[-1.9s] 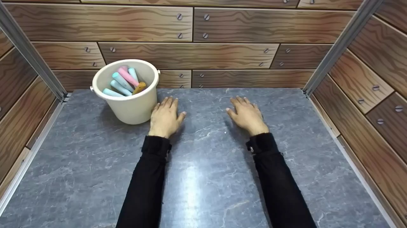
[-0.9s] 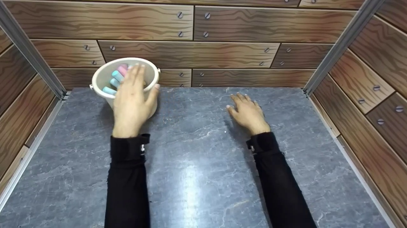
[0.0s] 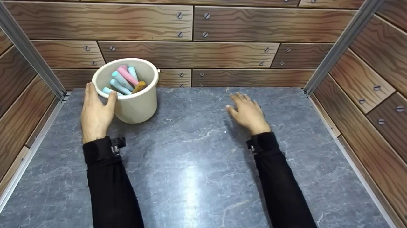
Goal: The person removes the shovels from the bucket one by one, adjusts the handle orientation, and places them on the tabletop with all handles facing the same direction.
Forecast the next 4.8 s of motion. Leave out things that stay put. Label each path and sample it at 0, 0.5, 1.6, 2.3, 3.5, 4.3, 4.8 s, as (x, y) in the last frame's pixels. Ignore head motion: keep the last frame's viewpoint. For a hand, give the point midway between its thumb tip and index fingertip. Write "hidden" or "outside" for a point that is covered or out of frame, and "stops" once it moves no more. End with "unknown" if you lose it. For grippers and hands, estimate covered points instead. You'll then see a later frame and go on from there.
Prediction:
cream plastic bucket: (130, 93) (130, 93) (156, 101) (162, 102) stops
green shovel with wooden handle: (138, 87) (138, 87) (138, 87) (138, 87) (138, 87) (171, 102) (170, 101)
left hand: (110, 90) (110, 91) (136, 96) (141, 100) (147, 99) stops
right hand: (234, 104) (234, 103) (234, 103) (232, 100) (190, 89) (185, 103) (183, 103)

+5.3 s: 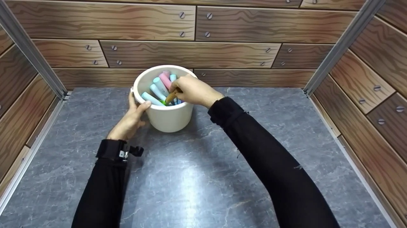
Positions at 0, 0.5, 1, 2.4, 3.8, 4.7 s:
green shovel with wooden handle: (169, 99) (168, 95) (171, 87) (206, 69) (248, 76) (264, 87)
right hand: (181, 98) (184, 91) (191, 85) (232, 76) (270, 83) (281, 93)

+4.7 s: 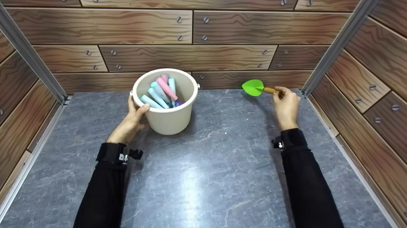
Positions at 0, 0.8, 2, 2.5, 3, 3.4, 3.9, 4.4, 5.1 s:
green shovel with wooden handle: (261, 89) (272, 96) (270, 101) (267, 101) stops
right hand: (279, 94) (288, 99) (277, 109) (274, 111) (275, 101) (266, 92) (250, 86) (231, 85) (202, 86)

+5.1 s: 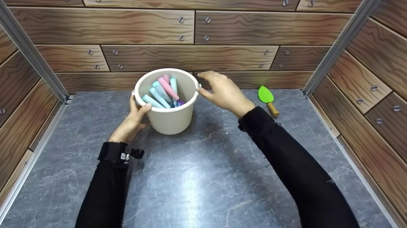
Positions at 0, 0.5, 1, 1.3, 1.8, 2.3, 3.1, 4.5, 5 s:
light blue shovel: (161, 91) (161, 91) (161, 91) (161, 91) (161, 91) (157, 95) (159, 93) (167, 86) (168, 79)
pink-handled shovel: (168, 87) (168, 87) (168, 87) (168, 87) (164, 86) (158, 90) hidden (184, 88) (184, 88)
right hand: (204, 86) (190, 87) (178, 89) (173, 88) (168, 91) (164, 99) (164, 97) (172, 76) (174, 70)

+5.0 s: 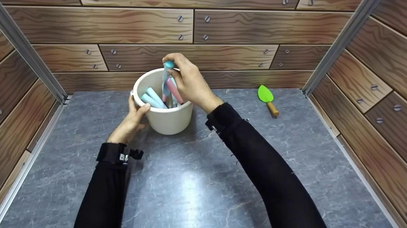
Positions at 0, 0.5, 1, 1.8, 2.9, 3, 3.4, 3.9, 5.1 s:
light blue shovel: (167, 79) (170, 70) (185, 60) (218, 57) (244, 74) (245, 76) (249, 82) (251, 92) (256, 99)
right hand: (173, 70) (180, 62) (197, 53) (232, 51) (255, 69) (256, 72) (259, 78) (259, 85) (264, 98)

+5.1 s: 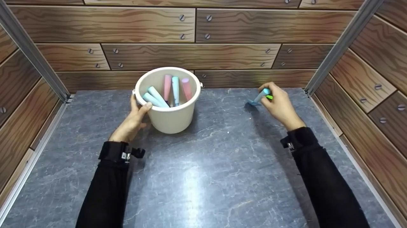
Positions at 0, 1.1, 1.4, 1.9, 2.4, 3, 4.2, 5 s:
right hand: (265, 97) (265, 114) (262, 115) (259, 117) (257, 115) (255, 109) (222, 93) (202, 90)

